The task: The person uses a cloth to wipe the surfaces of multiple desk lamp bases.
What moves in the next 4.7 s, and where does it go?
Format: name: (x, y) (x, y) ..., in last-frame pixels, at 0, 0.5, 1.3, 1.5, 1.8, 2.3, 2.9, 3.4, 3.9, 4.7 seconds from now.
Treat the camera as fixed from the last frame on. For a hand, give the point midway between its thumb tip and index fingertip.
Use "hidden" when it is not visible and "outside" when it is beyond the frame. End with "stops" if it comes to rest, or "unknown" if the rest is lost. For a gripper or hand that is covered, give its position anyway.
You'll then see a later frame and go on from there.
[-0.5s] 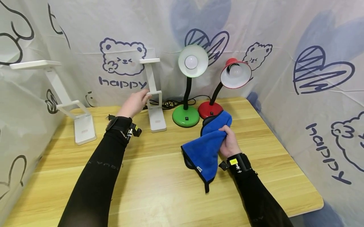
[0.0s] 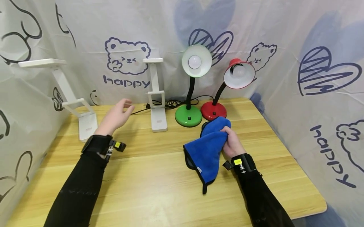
white folding desk lamp: (71, 100) (71, 100) (72, 101) (76, 102) (88, 106) (115, 114) (149, 124) (159, 123) stops
blue cloth with black trim: (207, 149) (209, 149) (210, 148) (211, 146) (211, 146) (210, 147) (210, 147) (209, 147) (229, 126) (200, 147)
right hand: (221, 130) (223, 128) (226, 133) (226, 131) (227, 131) (226, 132) (223, 127) (223, 127) (246, 108) (175, 142)

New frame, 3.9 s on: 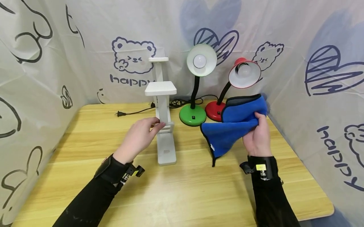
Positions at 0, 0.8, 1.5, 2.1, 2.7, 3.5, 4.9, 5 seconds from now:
blue cloth with black trim: (233, 125) (204, 146) (188, 151) (186, 143) (189, 157) (185, 143) stops
right hand: (251, 108) (179, 140) (161, 161) (154, 147) (162, 166) (157, 145) (154, 148) (153, 146)

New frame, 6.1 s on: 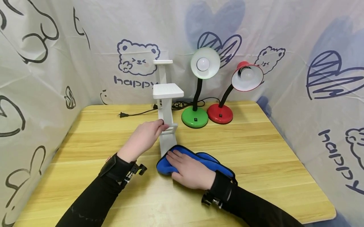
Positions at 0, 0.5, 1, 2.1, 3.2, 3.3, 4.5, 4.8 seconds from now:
blue cloth with black trim: (195, 160) (188, 145) (187, 156) (186, 143) (188, 154) (186, 149) (193, 160) (198, 160)
right hand: (167, 165) (160, 146) (158, 161) (157, 146) (163, 161) (161, 154) (173, 166) (187, 150)

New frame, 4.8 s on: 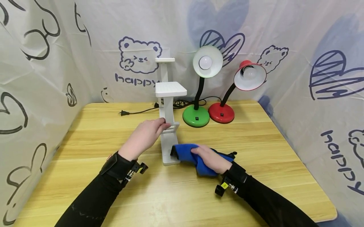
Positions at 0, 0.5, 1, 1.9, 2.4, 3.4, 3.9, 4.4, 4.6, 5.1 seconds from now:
blue cloth with black trim: (199, 159) (202, 138) (188, 139) (189, 151) (186, 147) (200, 172) (191, 155) (195, 157) (200, 166) (200, 168)
right hand: (188, 149) (199, 127) (187, 126) (180, 135) (179, 131) (184, 154) (180, 135) (181, 140) (183, 151) (184, 151)

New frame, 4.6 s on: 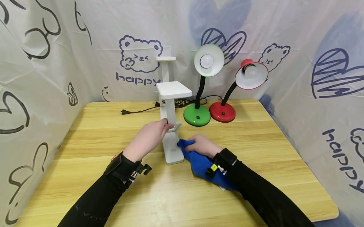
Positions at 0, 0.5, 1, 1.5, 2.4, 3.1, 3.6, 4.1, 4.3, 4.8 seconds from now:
blue cloth with black trim: (201, 165) (201, 167) (193, 151) (202, 163) (195, 154) (199, 160) (207, 173) (209, 137) (215, 147) (200, 152)
right hand: (184, 150) (185, 150) (181, 132) (185, 150) (182, 137) (182, 143) (186, 156) (200, 120) (184, 143) (178, 164)

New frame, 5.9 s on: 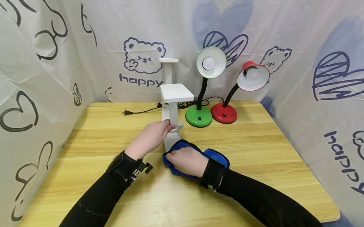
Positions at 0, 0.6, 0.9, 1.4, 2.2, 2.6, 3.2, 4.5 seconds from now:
blue cloth with black trim: (196, 156) (202, 156) (193, 158) (201, 159) (191, 159) (193, 160) (195, 160) (182, 179)
right hand: (171, 162) (176, 161) (166, 163) (177, 162) (164, 162) (169, 161) (170, 163) (157, 139)

